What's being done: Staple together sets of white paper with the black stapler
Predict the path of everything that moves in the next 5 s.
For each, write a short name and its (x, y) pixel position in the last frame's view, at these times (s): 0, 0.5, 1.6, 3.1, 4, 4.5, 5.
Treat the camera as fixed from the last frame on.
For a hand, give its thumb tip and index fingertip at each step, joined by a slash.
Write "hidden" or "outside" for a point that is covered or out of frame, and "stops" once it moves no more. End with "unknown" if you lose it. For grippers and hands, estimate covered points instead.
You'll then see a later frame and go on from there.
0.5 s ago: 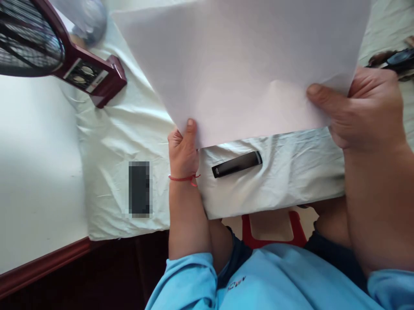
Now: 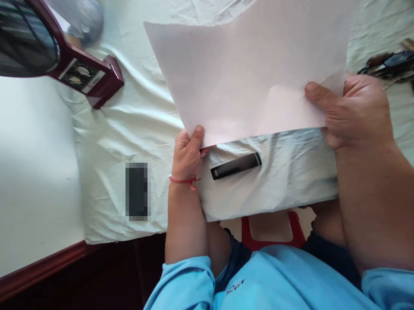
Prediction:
stack of white paper: (256, 73) (272, 83) (303, 54) (292, 88) (292, 80) (297, 66) (263, 85)
black stapler: (236, 165) (236, 165) (236, 165) (197, 147) (204, 147) (232, 171) (232, 171)
left hand: (207, 121)/(206, 131) (217, 130)/(213, 133) (242, 171)/(235, 148) (196, 154)/(196, 139) (210, 145)/(207, 140) (213, 143)/(222, 147) (203, 133)/(199, 142)
right hand: (308, 85)/(305, 75) (317, 95)/(313, 97) (345, 79)/(352, 67) (325, 99)/(326, 96) (326, 94)/(325, 93) (331, 80)/(332, 72) (312, 92)/(307, 88)

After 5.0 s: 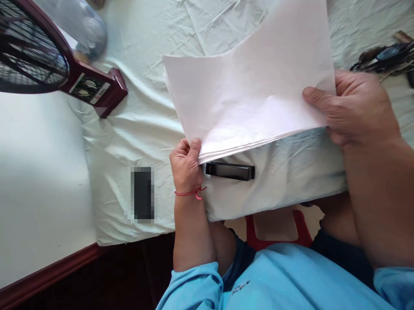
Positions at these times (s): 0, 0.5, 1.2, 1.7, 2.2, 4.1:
stack of white paper: (256, 86) (261, 87) (260, 77) (270, 75) (271, 78) (261, 82)
left hand: (201, 136)/(198, 144) (190, 133)/(196, 139) (179, 134)/(180, 141) (155, 192)/(121, 191) (152, 190)/(123, 189) (200, 129)/(198, 125)
right hand: (304, 91)/(299, 86) (303, 87)/(299, 82) (300, 82)/(298, 78) (309, 80)/(305, 82) (308, 80)/(303, 83) (305, 78)/(308, 77)

